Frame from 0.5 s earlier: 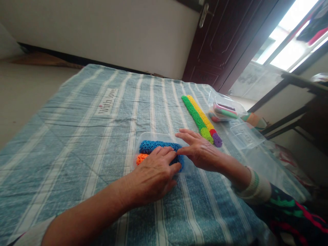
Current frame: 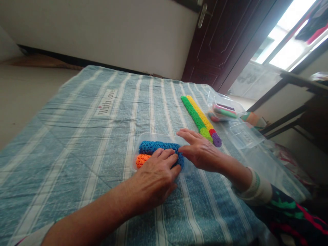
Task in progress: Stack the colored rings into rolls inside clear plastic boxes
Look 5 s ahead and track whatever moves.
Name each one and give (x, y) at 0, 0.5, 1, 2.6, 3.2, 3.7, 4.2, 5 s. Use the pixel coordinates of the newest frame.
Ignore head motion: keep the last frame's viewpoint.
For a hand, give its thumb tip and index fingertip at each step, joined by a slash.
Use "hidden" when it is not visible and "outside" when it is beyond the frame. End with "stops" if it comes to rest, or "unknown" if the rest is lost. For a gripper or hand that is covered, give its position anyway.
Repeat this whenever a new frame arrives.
clear plastic box with blue and orange ring rolls: (157, 153) (157, 153) (157, 153) (157, 153) (156, 151) hidden hidden (227, 126)
clear plastic box: (245, 136) (245, 136) (245, 136) (245, 136) (245, 136) (245, 136) (245, 130) (292, 134)
left hand: (176, 184)/(179, 173) (176, 185)/(177, 176) (177, 183)/(179, 175) (145, 179)/(156, 161) (140, 151)/(138, 151) unknown
right hand: (184, 152)/(182, 156) (184, 151)/(181, 152) (184, 150)/(182, 153) (185, 154)/(181, 150) (185, 150)/(182, 141) (190, 145)/(188, 140) (235, 140)/(232, 139) (278, 144)/(272, 147)

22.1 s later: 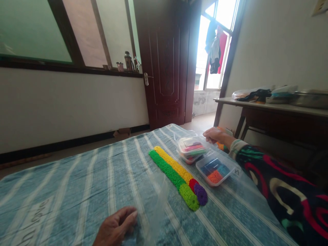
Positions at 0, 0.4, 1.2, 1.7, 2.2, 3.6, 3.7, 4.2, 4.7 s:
clear plastic box: (151, 209) (152, 210) (149, 214) (143, 217) outside (118, 245) stops
left hand: (138, 211)/(138, 217) (139, 212)/(138, 217) (139, 212)/(140, 219) (132, 216)/(130, 227) (114, 228)/(115, 231) (191, 202)/(185, 192) (192, 201)/(185, 191) (192, 201)/(184, 191) (191, 203)/(186, 194)
right hand: (201, 136)/(206, 139) (204, 135)/(205, 138) (204, 137)/(206, 139) (190, 188)/(190, 196) outside unknown

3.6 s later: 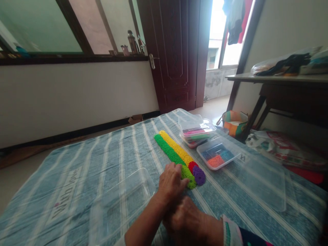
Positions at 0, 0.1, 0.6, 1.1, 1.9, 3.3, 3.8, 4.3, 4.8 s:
clear plastic box: (122, 207) (122, 207) (122, 207) (122, 207) (122, 207) (124, 213) (140, 220) (133, 230) (133, 236)
bunch of lime green rings: (188, 178) (188, 177) (188, 177) (189, 178) (171, 180) (132, 217) (119, 240) (114, 243) (110, 240)
left hand: (187, 181)/(182, 172) (188, 180)/(182, 171) (188, 180)/(182, 171) (187, 181)/(183, 174) (169, 188)/(167, 186) (103, 226)/(95, 211) (106, 223)/(112, 204) (93, 236)/(108, 217) (108, 242)/(107, 213)

